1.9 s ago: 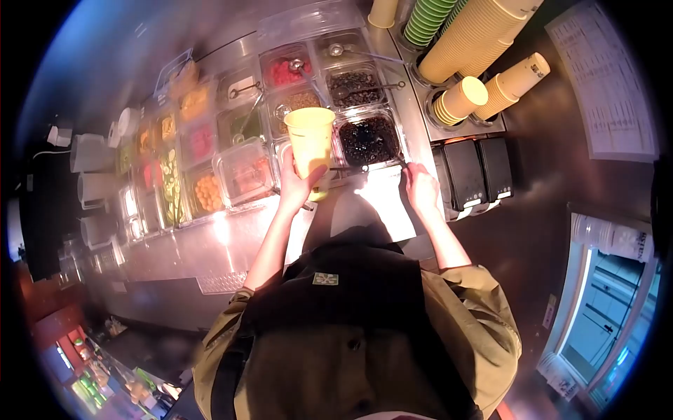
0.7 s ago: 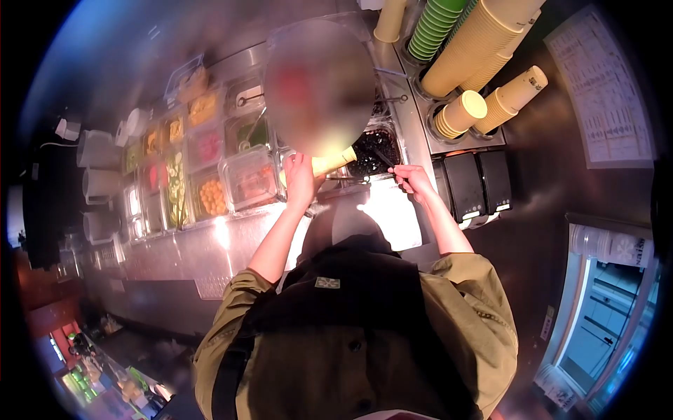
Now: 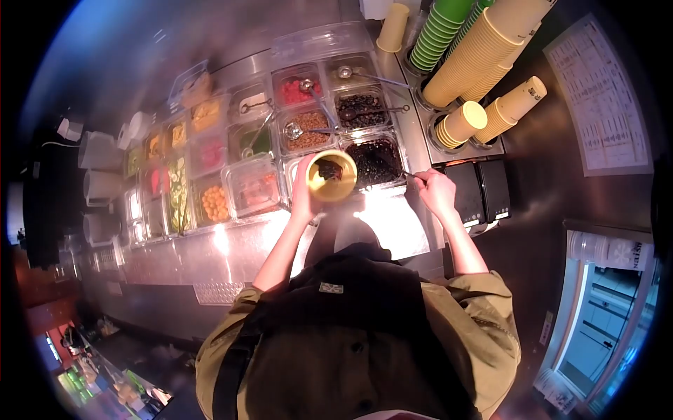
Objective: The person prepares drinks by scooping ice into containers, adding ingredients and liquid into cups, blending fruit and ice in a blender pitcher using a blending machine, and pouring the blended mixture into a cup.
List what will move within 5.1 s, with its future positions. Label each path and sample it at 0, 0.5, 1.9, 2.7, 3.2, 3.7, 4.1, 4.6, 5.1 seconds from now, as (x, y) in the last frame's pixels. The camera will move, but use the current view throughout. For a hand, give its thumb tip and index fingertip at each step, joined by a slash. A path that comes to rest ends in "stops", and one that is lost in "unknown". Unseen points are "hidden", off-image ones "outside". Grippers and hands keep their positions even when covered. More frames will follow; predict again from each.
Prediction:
yellow paper cup with dark toppings: (331, 176) (317, 170) (324, 152) (316, 140) (314, 139) (312, 136) (290, 157) (240, 231) (246, 231)
thin dark-handled topping spoon: (383, 111) (373, 104) (384, 124) (367, 126) (367, 131) (391, 122) (395, 121) (391, 117) (391, 117)
metal spoon for white topping: (344, 188) (344, 188) (344, 188) (344, 188) (344, 188) (344, 188) (344, 188) (344, 188) (326, 184)
left hand: (336, 188)/(317, 158) (328, 185)/(305, 160) (327, 176)/(304, 149) (320, 174)/(301, 146) (316, 174)/(297, 144) (316, 168)/(298, 140) (309, 171)/(287, 150) (269, 237)/(246, 224) (266, 243)/(241, 222)
right hand: (418, 181)/(419, 176) (388, 92)/(387, 96) (404, 112)/(396, 115) (391, 114)/(383, 117) (397, 125)/(390, 127) (413, 124)/(403, 123) (413, 128)/(405, 123) (353, 191)/(359, 181) (349, 192)/(348, 190)

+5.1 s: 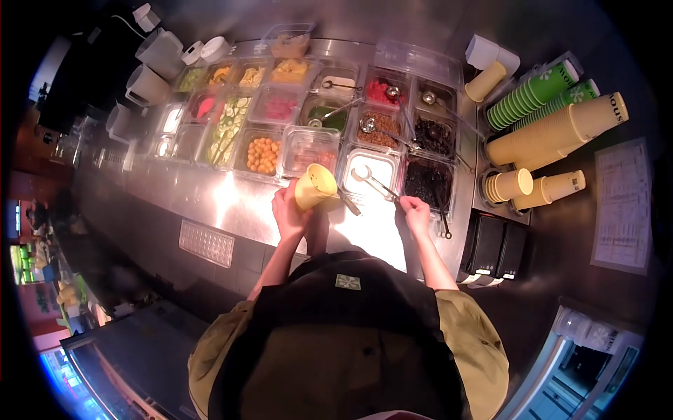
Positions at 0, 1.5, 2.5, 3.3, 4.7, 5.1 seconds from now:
yellow paper cup with dark toppings: (314, 188) (311, 206) (246, 183) stops
yellow paper cup with citrus slices: hidden hidden hidden (601, 155) (608, 200) (485, 191)
left hand: (308, 211)/(296, 181) (325, 217)/(314, 201) (268, 187)/(248, 182) (516, 180)/(515, 166) (620, 204)/(622, 175) (466, 205)/(475, 217)
right hand: (402, 200)/(401, 198) (411, 233)/(420, 230) (481, 283)/(486, 278) stops

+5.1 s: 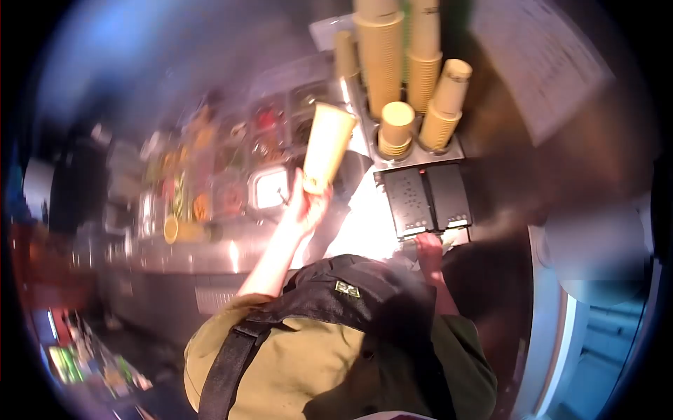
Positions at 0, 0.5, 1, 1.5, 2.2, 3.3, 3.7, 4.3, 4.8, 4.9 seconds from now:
yellow paper cup with citrus slices: (327, 147) (293, 214) (179, 280) (156, 301) (133, 232) (140, 194) (142, 197) (143, 206) stops
metal tongs: hidden hidden hidden (137, 241) (178, 212) (161, 186) (157, 163) (172, 156) stops
white order label sticker: hidden (403, 238) (177, 287) (162, 311) hidden hidden hidden hidden hidden hidden
left hand: (294, 170)/(327, 176) (275, 228)/(300, 223) (179, 297)/(188, 282) (161, 314)/(167, 307) (136, 238)/(134, 232) (141, 203)/(139, 193) (145, 205)/(141, 194) (146, 213)/(143, 205) stops
right hand: (417, 239)/(419, 239) (409, 240)/(412, 240) (181, 298)/(171, 272) (148, 305)/(151, 291) (177, 224)/(182, 217) (159, 194)/(162, 191) (150, 169)/(156, 167) (170, 160)/(174, 160) stops

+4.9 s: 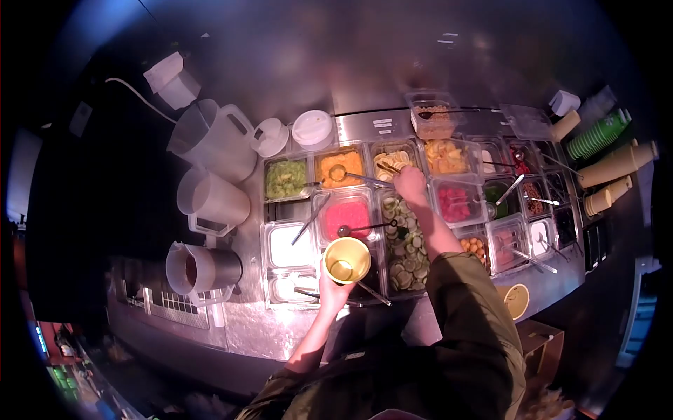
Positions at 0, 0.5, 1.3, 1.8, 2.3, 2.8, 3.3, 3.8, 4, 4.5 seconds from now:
yellow paper cup with dark toppings: (513, 300) (513, 300) (513, 300) (513, 300) (497, 296) (239, 339) (238, 330) stops
yellow paper cup with citrus slices: (346, 261) (347, 247) (346, 277) (352, 337) (320, 376) outside (184, 407) (131, 311) (126, 285) (130, 283)
metal tongs: (391, 169) (420, 182) (397, 284) (428, 288) hidden hidden hidden hidden hidden hidden
left hand: (358, 278)/(339, 256) (364, 271)/(339, 247) (360, 295)/(332, 274) (378, 351)/(365, 335) (328, 387)/(312, 367) outside (183, 403)/(173, 401) (133, 308)/(112, 294) (128, 284)/(108, 266) (129, 284)/(114, 263)
right hand: (397, 174)/(405, 175) (433, 196)/(436, 189) (422, 294)/(420, 280) (437, 309)/(455, 295) (474, 314)/(487, 295) (243, 349)/(246, 330) (237, 358)/(240, 363) (92, 347)/(88, 337) (80, 334)/(74, 328) (99, 346)/(98, 344)

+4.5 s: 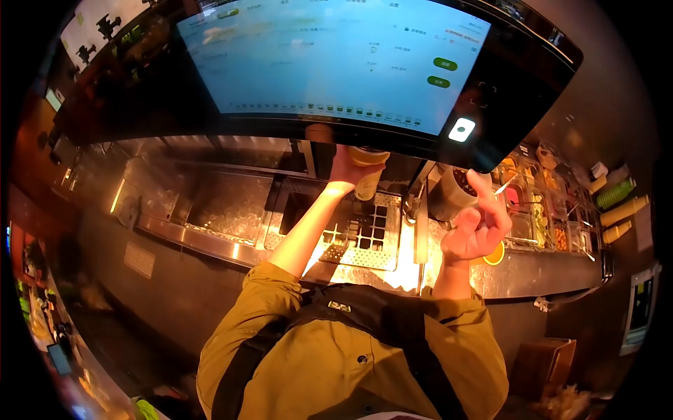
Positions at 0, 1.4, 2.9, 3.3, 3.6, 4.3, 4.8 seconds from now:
yellow paper cup with citrus slices: (367, 169) (366, 181) (365, 190) stops
rinse sprayer with hose: hidden hidden (307, 223) (308, 226) (304, 224) (307, 242) (421, 236)
left hand: (381, 167)/(359, 131) (376, 192)/(350, 152) (306, 223)/(306, 225) (309, 224)/(310, 228) (307, 222)/(309, 227) (314, 200)/(308, 182) (369, 204)/(360, 158)
right hand: (469, 208)/(484, 199) (428, 226)/(430, 223) (295, 209)/(303, 228) (303, 211)/(299, 230) (302, 209)/(302, 229) (300, 259)/(318, 254) (421, 247)/(431, 242)

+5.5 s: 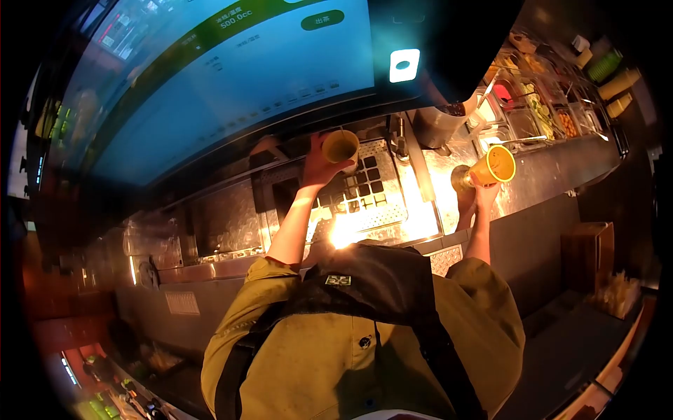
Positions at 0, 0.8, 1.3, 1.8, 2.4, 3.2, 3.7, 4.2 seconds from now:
yellow paper cup with dark toppings: (492, 168) (485, 169) (485, 168) (485, 168) (485, 168) (483, 169) (482, 170) (295, 197)
yellow paper cup with citrus slices: (341, 150) (340, 150) (340, 149) (340, 149) (341, 149) (340, 149) (344, 147) (240, 223)
left hand: (352, 164)/(322, 127) (353, 164)/(322, 127) (352, 164)/(325, 129) (353, 164)/(323, 128) (353, 164)/(323, 128) (352, 164)/(327, 130) (356, 163)/(338, 132) (249, 228)/(213, 218)

